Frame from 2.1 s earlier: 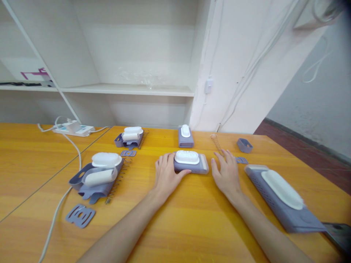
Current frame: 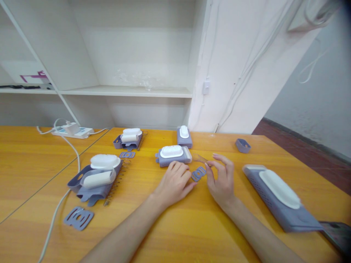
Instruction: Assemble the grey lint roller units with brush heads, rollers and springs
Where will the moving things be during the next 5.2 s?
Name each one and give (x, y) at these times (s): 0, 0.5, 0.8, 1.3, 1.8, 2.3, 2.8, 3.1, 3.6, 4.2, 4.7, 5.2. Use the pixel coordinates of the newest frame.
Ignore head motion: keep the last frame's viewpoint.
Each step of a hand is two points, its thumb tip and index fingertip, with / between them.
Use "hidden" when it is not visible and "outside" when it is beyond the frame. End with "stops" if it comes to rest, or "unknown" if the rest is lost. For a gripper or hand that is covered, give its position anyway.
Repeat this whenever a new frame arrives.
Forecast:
grey slotted plastic plate: (199, 174) (194, 176) (190, 176) (193, 176) (194, 176) (192, 177) (188, 173) (186, 169) stops
metal coil spring: (203, 160) (223, 161) (226, 154) (216, 151) (210, 151) (217, 158) (214, 162) (216, 170) (212, 171) (209, 169) (207, 173) (204, 170)
left hand: (195, 183)/(191, 179) (196, 188)/(191, 184) (196, 185)/(188, 177) (196, 184)/(188, 177) (190, 178)/(192, 175) (185, 171)/(191, 170) (183, 167)/(187, 168) (186, 169)/(187, 164) (184, 165)/(185, 163) (188, 172)/(187, 162) stops
right hand: (208, 166)/(208, 162) (217, 162)/(223, 152) (217, 156)/(218, 151) (215, 158)/(215, 151) (210, 158)/(208, 157) (213, 156)/(203, 162) (197, 164)/(196, 167) (192, 170)/(194, 164) (191, 170)/(192, 167) (190, 169)/(192, 170) (187, 172)/(189, 166) (188, 173)/(185, 168)

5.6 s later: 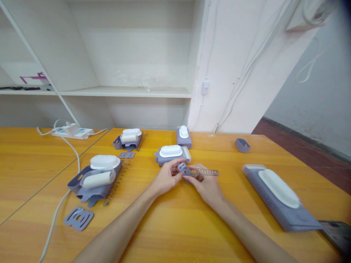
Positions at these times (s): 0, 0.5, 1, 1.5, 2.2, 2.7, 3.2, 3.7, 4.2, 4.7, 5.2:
grey slotted plastic plate: (184, 169) (185, 171) (185, 173) (186, 173) (186, 174) (187, 174) (187, 173) (188, 171) (191, 167) (206, 156) (240, 141)
metal coil spring: (204, 172) (187, 170) (197, 172) (195, 165) (195, 179) (205, 173) (206, 158) (196, 161) (196, 159) (205, 160) (218, 144)
left hand: (188, 174)/(188, 162) (187, 170)/(187, 160) (189, 173)/(190, 161) (189, 174)/(190, 160) (189, 174)/(191, 162) (190, 176)/(190, 162) (189, 173)/(187, 167) (186, 167)/(183, 163) (183, 164)/(185, 164) (183, 160)/(177, 178) (182, 160)/(182, 169)
right hand: (187, 175)/(186, 170) (189, 171)/(186, 168) (189, 173)/(187, 169) (189, 173)/(187, 169) (189, 172)/(187, 169) (190, 170)/(188, 171) (197, 167)/(196, 160) (203, 175)/(192, 166) (201, 177)/(190, 167) (201, 168)/(197, 153) (211, 152)/(217, 138)

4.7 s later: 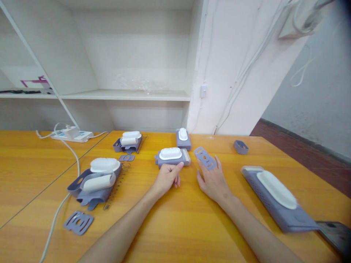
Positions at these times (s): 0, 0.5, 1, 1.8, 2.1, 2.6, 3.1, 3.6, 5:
grey slotted plastic plate: (205, 159) (238, 143) (255, 135) (246, 128) (235, 129) (223, 140) (218, 141) (207, 144) (208, 139)
metal coil spring: (205, 162) (216, 146) (235, 138) (237, 140) (226, 143) (208, 153) (207, 153) (200, 154) (201, 154)
grey plastic end cap: (241, 147) (241, 147) hidden hidden hidden (194, 174) (192, 176) stops
left hand: (182, 162)/(177, 180) (181, 163)/(181, 172) (184, 165)/(182, 173) (186, 167)/(183, 174) (186, 167)/(183, 173) (190, 184)/(190, 168) (193, 183)/(190, 177) (182, 180)/(188, 167) (193, 183)/(190, 167)
right hand: (200, 170)/(196, 155) (210, 154)/(215, 140) (227, 146)/(233, 135) (233, 145)/(234, 140) (223, 149)/(223, 143) (201, 166)/(197, 151) (201, 159)/(197, 152) (197, 163)/(188, 156) (195, 160)/(197, 151)

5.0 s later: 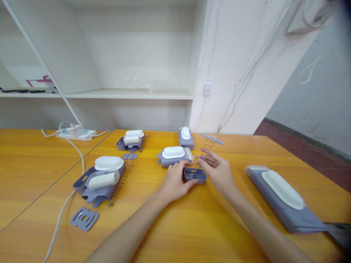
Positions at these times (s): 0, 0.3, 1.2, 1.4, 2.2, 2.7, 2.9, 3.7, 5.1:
grey lint roller body with white brush head: (175, 156) (175, 156) (175, 156) (175, 156) (175, 156) (175, 156) (175, 156) (197, 160) (198, 160)
grey slotted plastic plate: (212, 138) (205, 146) (203, 151) (199, 155) (202, 154) (180, 135) (155, 149) (158, 136) (200, 145)
metal coil spring: (205, 153) (199, 160) (199, 163) (197, 164) (198, 162) (185, 148) (165, 153) (169, 147) (186, 151)
grey plastic end cap: (195, 175) (194, 175) (193, 174) (193, 174) (194, 174) (189, 165) (182, 158) (183, 160) (170, 157)
left hand: (197, 182)/(193, 166) (196, 181)/(193, 167) (196, 180)/(192, 165) (196, 180)/(193, 166) (197, 183)/(192, 166) (192, 172)/(185, 160) (185, 164)/(177, 155) (186, 164)/(179, 158) (166, 152)/(168, 153)
right hand: (198, 159)/(200, 150) (195, 164)/(195, 156) (194, 168)/(193, 161) (194, 169)/(191, 164) (195, 171)/(192, 165) (206, 168)/(199, 159) (202, 171)/(198, 156) (193, 173)/(199, 156) (212, 159)/(215, 152)

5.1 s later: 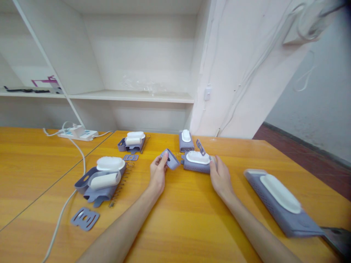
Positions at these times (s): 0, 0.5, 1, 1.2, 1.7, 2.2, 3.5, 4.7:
grey lint roller body with white brush head: (199, 162) (199, 162) (202, 164) (203, 164) (211, 162) (214, 162) stops
grey slotted plastic plate: (201, 148) (207, 153) (214, 165) (210, 163) (187, 138) (197, 156) (192, 159) (192, 158)
metal coil spring: (187, 153) (192, 158) (196, 165) (194, 163) (177, 150) (183, 158) (178, 161) (179, 161)
grey plastic end cap: (171, 159) (175, 164) (176, 166) (175, 165) (166, 162) (166, 162) (160, 162) (163, 163)
left hand: (167, 154)/(169, 155) (169, 153)/(178, 156) (172, 155)/(180, 157) (169, 154)/(178, 157) (159, 155)/(167, 155) (159, 154)/(166, 155) (156, 154)/(158, 155) (160, 154)/(162, 153)
right hand: (212, 162)/(215, 156) (212, 164)/(215, 155) (217, 160)/(220, 154) (218, 159)/(219, 155) (224, 160)/(221, 158) (226, 161)/(224, 158) (229, 161)/(228, 158) (231, 162)/(230, 157)

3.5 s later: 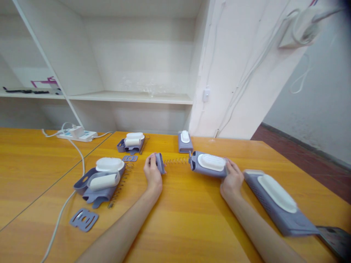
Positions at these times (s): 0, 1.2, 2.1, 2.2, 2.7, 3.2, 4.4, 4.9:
grey lint roller body with white brush head: (210, 165) (211, 165) (209, 165) (210, 166) (209, 165) (203, 169) (195, 167) (195, 167)
grey plastic end cap: (159, 163) (162, 163) (161, 163) (164, 164) (168, 165) stops
left hand: (155, 155)/(157, 155) (159, 155)/(161, 154) (163, 155)/(161, 154) (166, 155)/(163, 154) (171, 157)/(170, 156) (172, 157)/(169, 157) (178, 161)/(173, 157) (177, 161)/(172, 157)
right hand: (227, 162)/(226, 158) (229, 162)/(228, 158) (229, 162)/(227, 157) (228, 162)/(226, 157) (226, 161)/(225, 158) (221, 161)/(219, 157) (210, 162)/(208, 158) (211, 163)/(209, 157)

